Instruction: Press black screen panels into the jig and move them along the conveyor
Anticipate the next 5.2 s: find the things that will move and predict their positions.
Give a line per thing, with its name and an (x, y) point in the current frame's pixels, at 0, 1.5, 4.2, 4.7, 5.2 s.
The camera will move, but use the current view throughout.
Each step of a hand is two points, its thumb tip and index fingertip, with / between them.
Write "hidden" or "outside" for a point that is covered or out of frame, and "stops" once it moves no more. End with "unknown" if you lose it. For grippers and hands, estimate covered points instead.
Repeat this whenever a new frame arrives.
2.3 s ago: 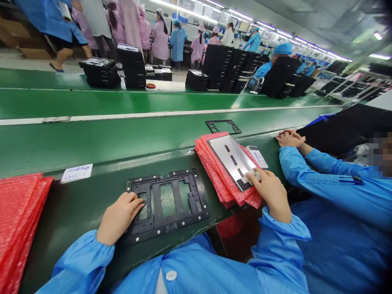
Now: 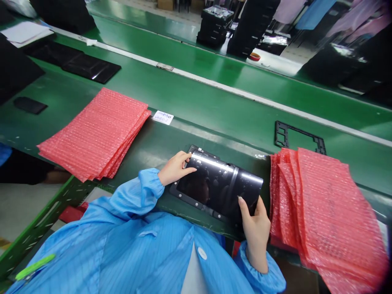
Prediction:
black screen panel with silver back: (219, 186) (225, 184) (246, 82) (213, 81) (215, 93)
black plastic frame: (300, 139) (300, 139) (300, 139) (300, 139) (238, 119)
left hand: (195, 169)/(194, 160) (191, 171)/(193, 159) (194, 76)/(190, 79) (212, 91)/(204, 83) (220, 99)/(215, 103)
right hand: (241, 198)/(254, 189) (233, 200)/(246, 184) (250, 187)/(250, 180) (250, 185)/(253, 178) (252, 186)/(255, 178)

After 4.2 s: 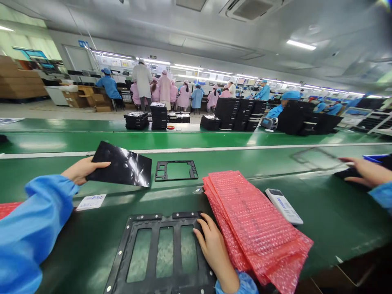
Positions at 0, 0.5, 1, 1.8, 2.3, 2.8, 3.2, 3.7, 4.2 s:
black screen panel with silver back: (122, 166) (111, 168) (97, 181) stops
black plastic frame: (176, 170) (176, 170) (164, 174) (161, 252) (166, 252) (177, 267) stops
red bubble wrap bags: (254, 219) (254, 219) (254, 219) (254, 219) (254, 219) (240, 215) (222, 205) (181, 240) outside
left hand: (113, 160)/(113, 162) (141, 161)/(134, 157) (148, 164)/(147, 168) (126, 241)/(132, 229) (141, 249)/(142, 244) (224, 215)/(229, 214) (220, 208)/(224, 207) (164, 238)/(175, 226) outside
right hand: (198, 229)/(197, 221) (199, 227)/(198, 217) (200, 226)/(199, 217) (227, 253)/(223, 238) (264, 260)/(260, 242) (249, 219)/(254, 203) (231, 215)/(240, 206) (217, 255)/(208, 230) (223, 233)/(229, 219)

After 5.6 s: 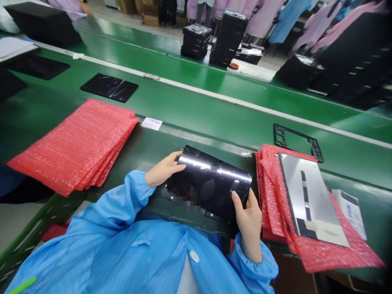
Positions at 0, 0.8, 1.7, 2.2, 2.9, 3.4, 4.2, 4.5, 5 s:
black screen panel with silver back: (211, 181) (209, 185) (206, 183) (205, 184) (205, 185) (214, 183) (207, 165) (234, 164) (201, 99)
left hand: (189, 166)/(190, 154) (185, 171)/(184, 162) (182, 171)/(182, 162) (181, 188)/(184, 162) (183, 176)/(179, 159) (180, 156)/(187, 150) (178, 153)/(181, 147) (191, 170)/(202, 162) (188, 92)/(185, 92)
right hand: (234, 192)/(244, 181) (231, 194)/(243, 184) (227, 193)/(241, 183) (223, 201)/(234, 182) (203, 171)/(205, 164) (252, 185)/(254, 177) (244, 193)/(238, 178) (245, 183)/(246, 174) (241, 188)/(241, 180)

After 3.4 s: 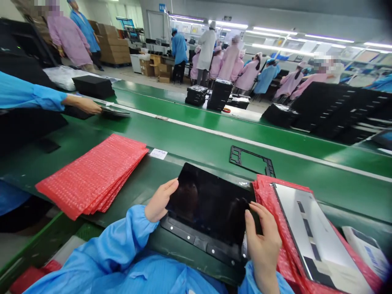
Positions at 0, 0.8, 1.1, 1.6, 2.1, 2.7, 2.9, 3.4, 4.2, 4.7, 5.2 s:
black screen panel with silver back: (209, 204) (205, 189) (223, 187) (199, 138) (194, 142) (175, 138) stops
black screen panel with silver back: (315, 235) (315, 235) (315, 235) (315, 235) (315, 235) (315, 235) (315, 235) (315, 235) (306, 226) (326, 234) (208, 238)
black plastic frame: (252, 162) (252, 162) (252, 162) (252, 162) (252, 162) (229, 155) (226, 156) (218, 213) (219, 216) (226, 210) (226, 210)
left hand: (182, 182)/(189, 177) (181, 180)/(183, 175) (191, 192)/(200, 186) (191, 131)/(188, 131) (198, 130)/(195, 128) (211, 136)/(211, 141) (199, 146)/(202, 145) (182, 193)/(184, 183) (185, 195)/(184, 187) (183, 191)/(184, 185) (183, 200)/(191, 193)
right hand: (248, 213)/(250, 205) (242, 222)/(236, 207) (244, 213)/(245, 203) (240, 218)/(240, 210) (241, 216)/(240, 210) (242, 216)/(242, 211) (243, 216)/(242, 211) (265, 231)/(265, 223) (335, 259)/(359, 274) outside (262, 241)/(238, 238)

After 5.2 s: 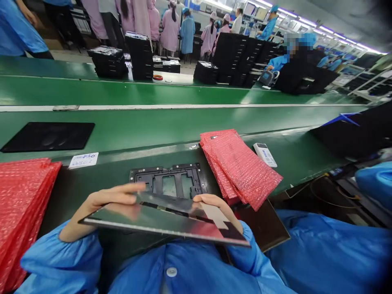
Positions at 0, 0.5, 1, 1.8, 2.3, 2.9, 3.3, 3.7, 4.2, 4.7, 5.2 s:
black screen panel with silver back: (171, 216) (166, 190) (164, 195) (164, 195) (162, 194) (165, 192) (164, 193) (159, 194) (148, 182) (151, 181) (165, 187)
left hand: (127, 204)/(137, 189) (139, 182)/(141, 171) (141, 193)/(139, 183) (141, 195)/(137, 184) (140, 194)/(138, 186) (144, 213)/(138, 185) (146, 204)/(137, 185) (139, 193)/(142, 185) (111, 185)/(118, 175) (112, 186)/(122, 177) (133, 206)/(136, 197)
right hand: (210, 190)/(197, 197) (195, 187)/(204, 172) (193, 190)/(201, 174) (193, 190)/(201, 177) (193, 191)/(199, 177) (191, 200)/(194, 178) (170, 187)/(168, 173) (172, 175)/(170, 167) (198, 180)/(197, 170) (191, 197)/(188, 177) (195, 187)/(195, 172)

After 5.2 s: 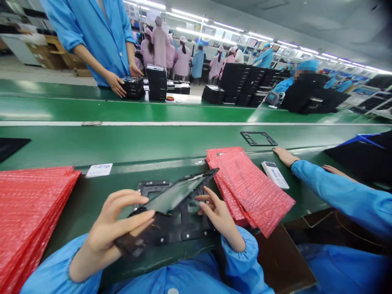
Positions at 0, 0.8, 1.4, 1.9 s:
black screen panel with silver back: (171, 200) (150, 143) (145, 150) (145, 150)
red bubble wrap bags: (252, 189) (252, 189) (237, 178) (219, 183)
left hand: (140, 217)/(143, 209) (139, 138)/(136, 141) (205, 169)/(202, 166) (213, 178)/(218, 178)
right hand: (200, 204)/(200, 188) (257, 218)/(252, 200) (239, 178)/(249, 170) (226, 188)/(232, 172)

